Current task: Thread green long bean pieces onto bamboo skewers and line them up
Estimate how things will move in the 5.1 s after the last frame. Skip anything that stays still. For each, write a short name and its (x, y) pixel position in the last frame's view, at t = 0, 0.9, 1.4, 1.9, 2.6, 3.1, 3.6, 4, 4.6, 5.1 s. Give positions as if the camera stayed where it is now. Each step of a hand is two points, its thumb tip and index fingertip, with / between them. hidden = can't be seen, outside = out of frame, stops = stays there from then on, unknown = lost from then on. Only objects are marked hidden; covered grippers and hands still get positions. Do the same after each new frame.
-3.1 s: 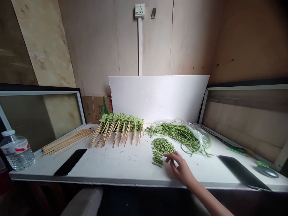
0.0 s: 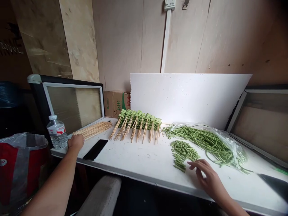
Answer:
bamboo skewer: hidden hidden hidden hidden (162, 148) (152, 182) (149, 184) (146, 186) (142, 189) (168, 155)
right hand: (196, 167)/(188, 163) (198, 167)/(189, 163) (198, 167)/(190, 163) (182, 148)/(178, 144) (185, 143)/(175, 146) (170, 151)/(171, 157) unknown

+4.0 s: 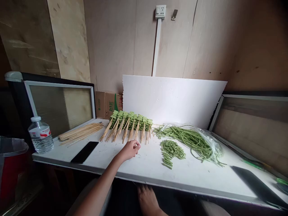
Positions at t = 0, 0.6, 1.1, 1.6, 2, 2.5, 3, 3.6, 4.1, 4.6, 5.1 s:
bamboo skewer: (135, 184) (132, 187) (156, 153) (147, 143) (147, 140) (151, 142) (152, 143) (151, 144) (151, 144) (153, 144) (151, 146)
green long bean piece: (167, 166) (167, 166) (167, 166) (167, 166) (177, 146) (184, 140) (183, 140) (183, 140) (182, 140) (185, 140) (179, 142)
left hand: (141, 146)/(140, 147) (124, 125)/(124, 129) (162, 155)/(164, 156) (146, 142)/(147, 146) (144, 139)/(145, 143) (147, 142)/(148, 145) (146, 143)/(148, 146) (144, 144)/(148, 146) (141, 147)/(147, 150) (148, 146)/(150, 148) (144, 146)/(148, 150)
right hand: (142, 193)/(136, 184) (147, 191)/(146, 193) (160, 152)/(159, 155) (167, 168)/(169, 168) (175, 147)/(174, 149) (186, 138)/(181, 138) (185, 139)/(181, 139) (185, 140)/(180, 141) (183, 142)/(179, 140) (186, 140)/(182, 140) (180, 144)/(177, 143)

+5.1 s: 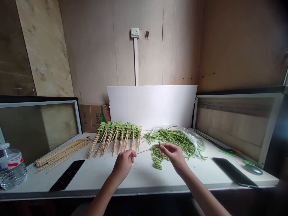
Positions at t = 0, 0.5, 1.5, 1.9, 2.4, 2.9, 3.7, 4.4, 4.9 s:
bamboo skewer: (138, 154) (142, 158) (134, 152) (134, 152) stops
green long bean piece: (160, 145) (155, 151) (144, 145) (144, 145) (145, 146) (147, 148) (147, 149) stops
green long bean piece: (158, 167) (158, 167) (158, 167) (157, 166) (161, 154) (164, 143) (162, 145) stops
left hand: (131, 155)/(135, 158) (138, 159)/(139, 166) (132, 152)/(134, 157) (132, 153)/(134, 158) (132, 152)/(134, 158) (133, 153)/(135, 159) (132, 154)/(134, 159) (131, 154)/(133, 159) (129, 155)/(133, 159)
right hand: (161, 146)/(160, 146) (156, 152)/(155, 151) (158, 169)/(158, 168) (157, 166)/(156, 166) (157, 154)/(156, 154) (165, 143)/(161, 144) (164, 143)/(161, 145) (163, 146)/(161, 148) (161, 146)/(160, 147)

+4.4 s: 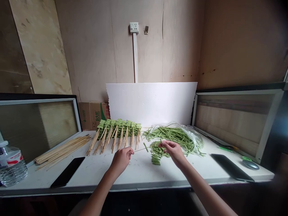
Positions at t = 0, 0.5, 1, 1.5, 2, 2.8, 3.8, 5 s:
green long bean piece: (161, 143) (160, 143) (156, 145) (152, 148) (150, 150) (147, 144) (148, 145) (148, 149)
green long bean piece: (156, 164) (156, 164) (156, 164) (156, 164) (156, 164) (157, 164) (162, 143) (162, 144)
right hand: (162, 142)/(160, 144) (161, 143)/(159, 144) (156, 145)/(156, 146) (152, 149)/(152, 149) (151, 151)/(151, 152) (156, 164)/(156, 165) (163, 143)/(162, 145) (162, 144)/(162, 147)

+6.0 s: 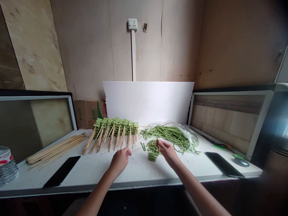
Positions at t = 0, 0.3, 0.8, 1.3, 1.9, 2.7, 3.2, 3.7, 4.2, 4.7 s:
green long bean piece: (157, 142) (157, 141) (157, 141) (156, 142) (150, 146) (146, 142) stops
green long bean piece: (152, 160) (152, 160) (152, 160) (152, 160) (152, 160) (152, 160) (152, 160) (154, 154) (159, 140) (158, 142)
left hand: (128, 152)/(130, 156) (127, 152)/(130, 154) (126, 153)/(131, 154) (126, 153)/(130, 154) (132, 155)/(136, 156) (128, 152)/(132, 154) stops
right hand: (159, 141)/(156, 144) (159, 141)/(156, 144) (158, 141)/(156, 142) (157, 143)/(155, 144) (151, 146)/(150, 148) (155, 160)/(152, 160) (155, 160)/(152, 160) (154, 153)/(152, 154) (160, 140)/(158, 142) (160, 140)/(157, 141)

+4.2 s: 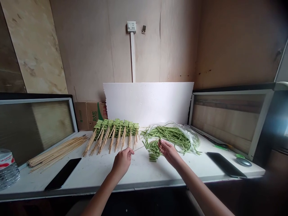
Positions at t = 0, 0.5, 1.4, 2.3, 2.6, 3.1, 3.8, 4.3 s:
green long bean piece: (160, 141) (159, 142) (159, 142) (155, 145) (152, 146) (147, 143) (150, 144) (150, 145)
green long bean piece: (153, 161) (153, 161) (153, 161) (153, 161) (153, 161) (153, 160) (160, 142) (160, 142)
right hand: (161, 141)/(158, 143) (160, 141)/(157, 142) (161, 141)/(158, 142) (156, 145)/(154, 146) (153, 146)/(151, 148) (152, 161)/(153, 162) (161, 141)/(158, 142) (161, 141)/(158, 142)

